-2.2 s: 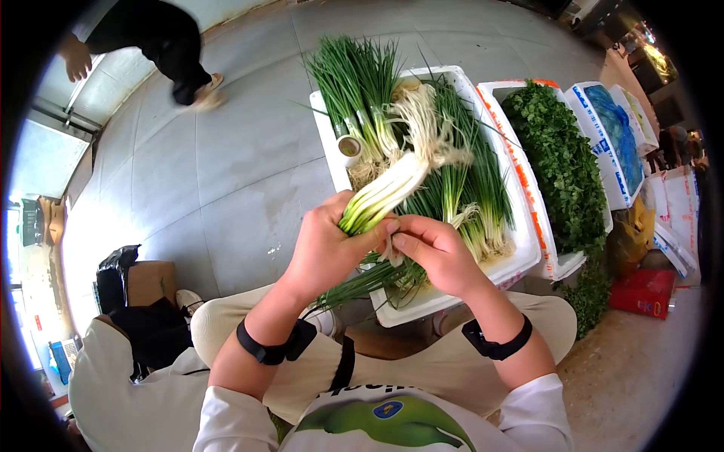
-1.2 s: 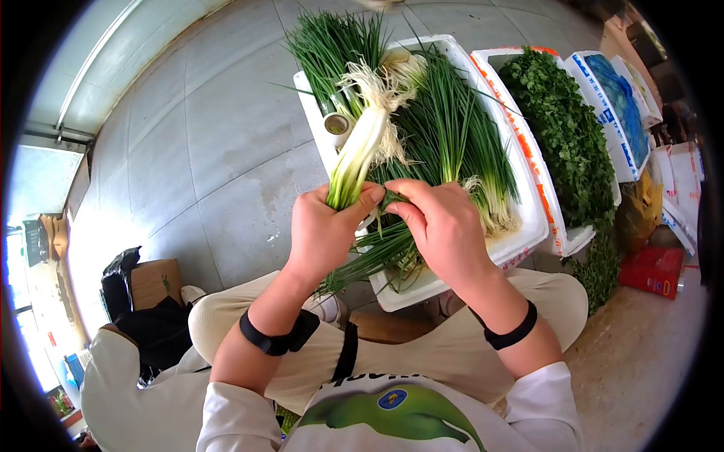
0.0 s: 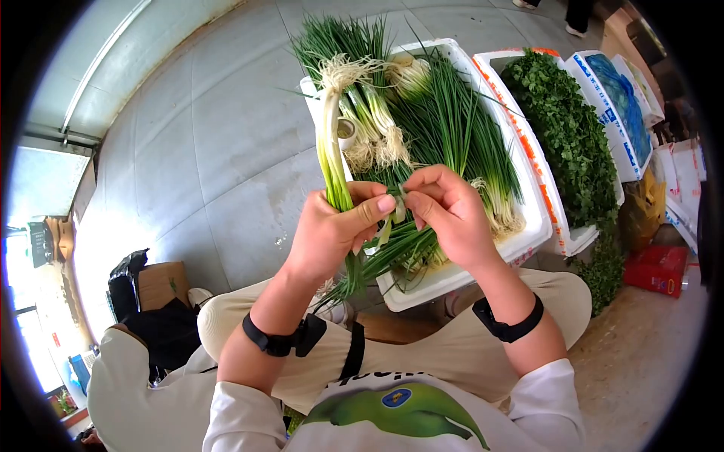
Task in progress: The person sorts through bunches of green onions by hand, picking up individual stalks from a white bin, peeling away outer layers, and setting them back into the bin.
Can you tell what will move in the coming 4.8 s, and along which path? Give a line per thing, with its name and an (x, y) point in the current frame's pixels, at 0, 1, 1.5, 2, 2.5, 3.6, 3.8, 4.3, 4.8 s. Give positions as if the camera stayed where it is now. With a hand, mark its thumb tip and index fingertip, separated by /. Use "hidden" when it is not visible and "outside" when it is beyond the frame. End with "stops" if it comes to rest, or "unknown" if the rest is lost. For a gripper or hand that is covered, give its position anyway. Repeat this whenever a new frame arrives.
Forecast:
bunch of green onions with thick white stems: (336, 183) (348, 183) (330, 173) (366, 198) (335, 181) (332, 187) (333, 181) (345, 189) (346, 191)
left hand: (391, 197)/(390, 201) (385, 210)/(380, 207) (366, 178)/(363, 180) (398, 222)/(390, 215) (375, 188)/(367, 180) (388, 204)/(380, 195) (384, 190)/(378, 186) (388, 201)/(386, 191) (399, 210)/(391, 203)
right hand: (407, 198)/(396, 176) (400, 222)/(395, 210) (388, 220)/(398, 220) (424, 195)/(425, 191) (386, 229)/(389, 226) (434, 172)/(432, 168) (443, 175)/(438, 172) (416, 189)/(419, 178) (411, 197)/(406, 200)

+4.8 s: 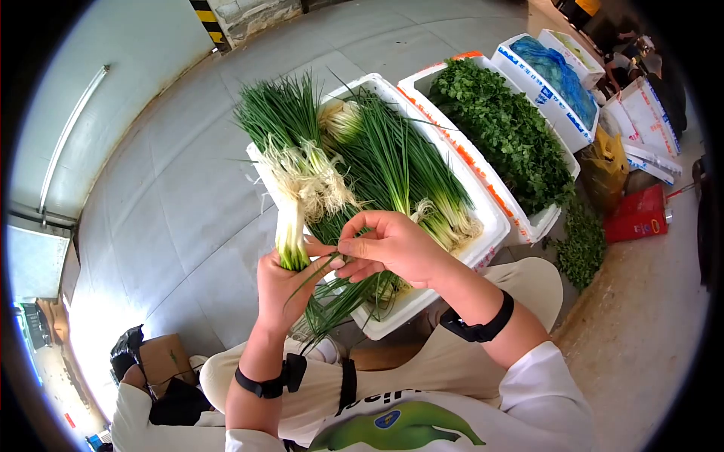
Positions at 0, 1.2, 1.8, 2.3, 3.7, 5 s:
bunch of green onions with thick white stems: (291, 247) (284, 234) (286, 233) (301, 231) (231, 238) (247, 255)
bunch of green onions with long roots: (368, 286) (368, 286) (368, 286) (368, 286) (368, 286) (382, 262)
left hand: (338, 253)/(331, 248) (329, 236)/(327, 229) (326, 231)/(325, 228) (331, 226)/(335, 229) (262, 224)/(264, 222) (260, 257)/(267, 271)
right hand: (344, 240)/(342, 243) (337, 230)/(343, 223) (342, 232)/(340, 215) (346, 230)/(340, 218) (369, 66)/(365, 66) (407, 217)/(411, 227)

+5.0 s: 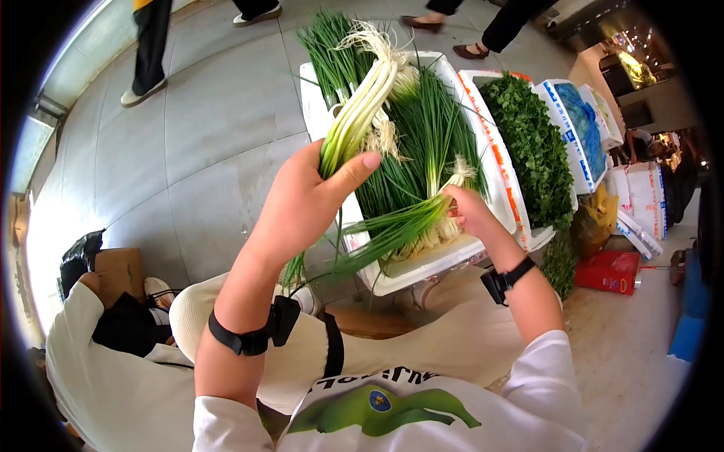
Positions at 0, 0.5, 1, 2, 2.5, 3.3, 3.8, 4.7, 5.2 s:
bunch of green onions with thick white stems: (342, 145) (312, 96) (363, 152) (394, 182) (393, 171) (384, 168) (399, 180) (287, 116) (232, 109)
bunch of green onions with long roots: (416, 217) (516, 167) (476, 173) (459, 160) (461, 175) (418, 145) (425, 138) (333, 90) (278, 83)
thin green onion leaf: hidden hidden hidden hidden hidden hidden hidden (545, 38) (490, 38)
left hand: (369, 148)/(349, 172) (344, 106)/(361, 128) (415, 171)/(402, 155) (432, 207)/(404, 187) (433, 201)/(421, 180) (417, 182)/(397, 160) (411, 187)/(401, 155) (335, 118)/(317, 107) (286, 98)/(271, 90)
right hand: (446, 185)/(446, 195) (546, 156)/(529, 141) (496, 168)/(480, 144) (476, 157)/(463, 134) (476, 161)/(459, 138) (506, 153)/(517, 137) (451, 163)/(463, 156) (585, 54)/(581, 55) (510, 26)/(512, 31)

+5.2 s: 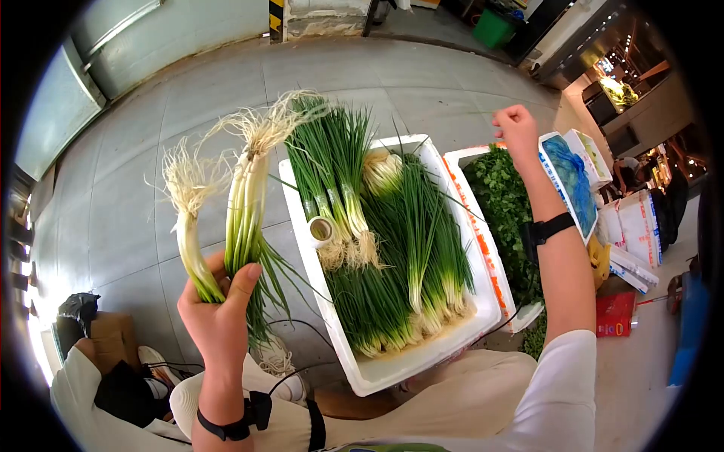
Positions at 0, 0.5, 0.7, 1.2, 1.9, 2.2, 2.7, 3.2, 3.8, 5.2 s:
bunch of green onions with thick white stems: (200, 277) (216, 274) (223, 276) (226, 279) (244, 285) (241, 288) (244, 291) (244, 292) (246, 292) (259, 293)
bunch of green onions with long roots: (243, 234) (258, 236) (264, 239) (268, 244) (283, 249) (279, 253) (284, 254) (284, 255) (289, 248) (296, 237)
thin green onion leaf: (475, 129) (430, 133) (418, 133) (431, 120) (412, 141) (412, 137) (413, 147) (417, 155) (415, 139) hidden
left hand: (250, 264)/(235, 249) (263, 263)/(247, 248) (270, 262)/(253, 253) (271, 267)/(253, 257) (274, 278)/(259, 261) (272, 279)/(256, 263) (274, 283)/(259, 266) (274, 285)/(258, 269) (275, 283)/(260, 267) (290, 281)/(267, 273)
right hand: (497, 109)/(499, 113) (450, 119)/(456, 121) (439, 124)/(446, 124) (457, 108)/(465, 107) (429, 131)/(432, 127) (435, 123)/(438, 119) (437, 141)/(437, 137) (436, 144)/(435, 140) (439, 123)/(441, 120) (415, 154)/(413, 152)

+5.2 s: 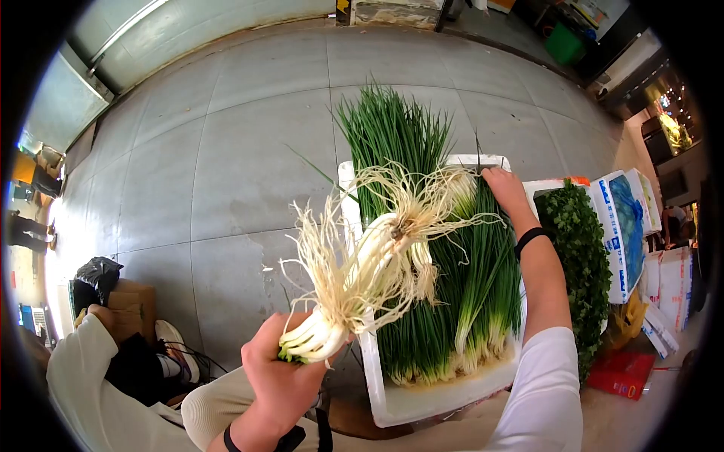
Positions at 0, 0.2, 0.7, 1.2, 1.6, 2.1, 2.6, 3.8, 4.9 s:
bunch of green onions with thick white stems: (301, 345) (302, 344) (298, 342) (292, 329) (284, 389) outside (333, 433) (325, 429) (378, 448)
bunch of green onions with long roots: (356, 282) (358, 281) (358, 274) (348, 302) (364, 379) outside outside outside (427, 437)
left hand: (341, 336)/(314, 322) (346, 332)/(318, 320) (331, 333)/(316, 316) (350, 333)/(334, 310) (352, 414)/(347, 378) outside/(382, 449) outside/(384, 433) (380, 448)/(384, 432) (413, 439)/(396, 428)
right hand: (491, 177)/(490, 175) (488, 178)/(487, 177) (500, 171)/(500, 166) (504, 163)/(504, 152) (512, 342)/(515, 320) outside outside/(441, 442) (474, 444)/(448, 424) outside/(464, 432)

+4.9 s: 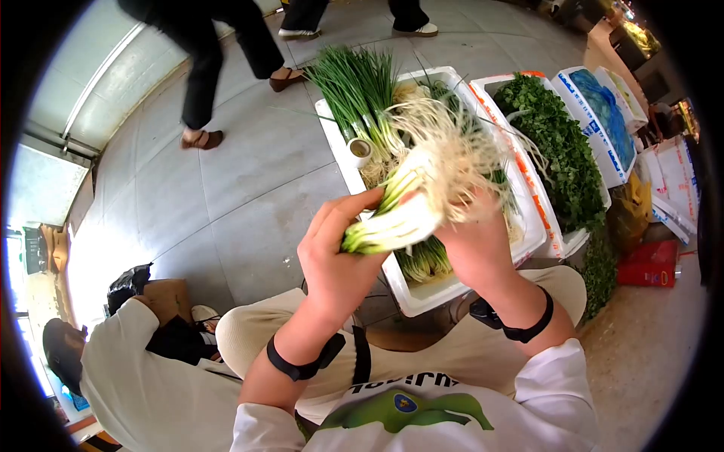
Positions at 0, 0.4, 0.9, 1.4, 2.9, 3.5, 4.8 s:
bunch of green onions with thick white stems: (371, 236) (302, 221) (299, 207) (331, 211) (355, 203) (318, 192) (312, 186)
bunch of green onions with long roots: (398, 191) (365, 196) (362, 197) (372, 197) (390, 197) (352, 183) (336, 169)
left hand: (402, 226)/(373, 197) (366, 215)/(358, 197) (359, 209)/(366, 195) (387, 217)/(382, 195) (374, 209)/(365, 205) (348, 196)/(344, 191) (330, 181)/(325, 177)
right hand: (415, 204)/(417, 162) (414, 202)/(396, 180) (394, 206)/(390, 176) (398, 194)/(398, 180) (447, 143)/(451, 137) (495, 90)/(493, 85) (448, 56)/(449, 55)

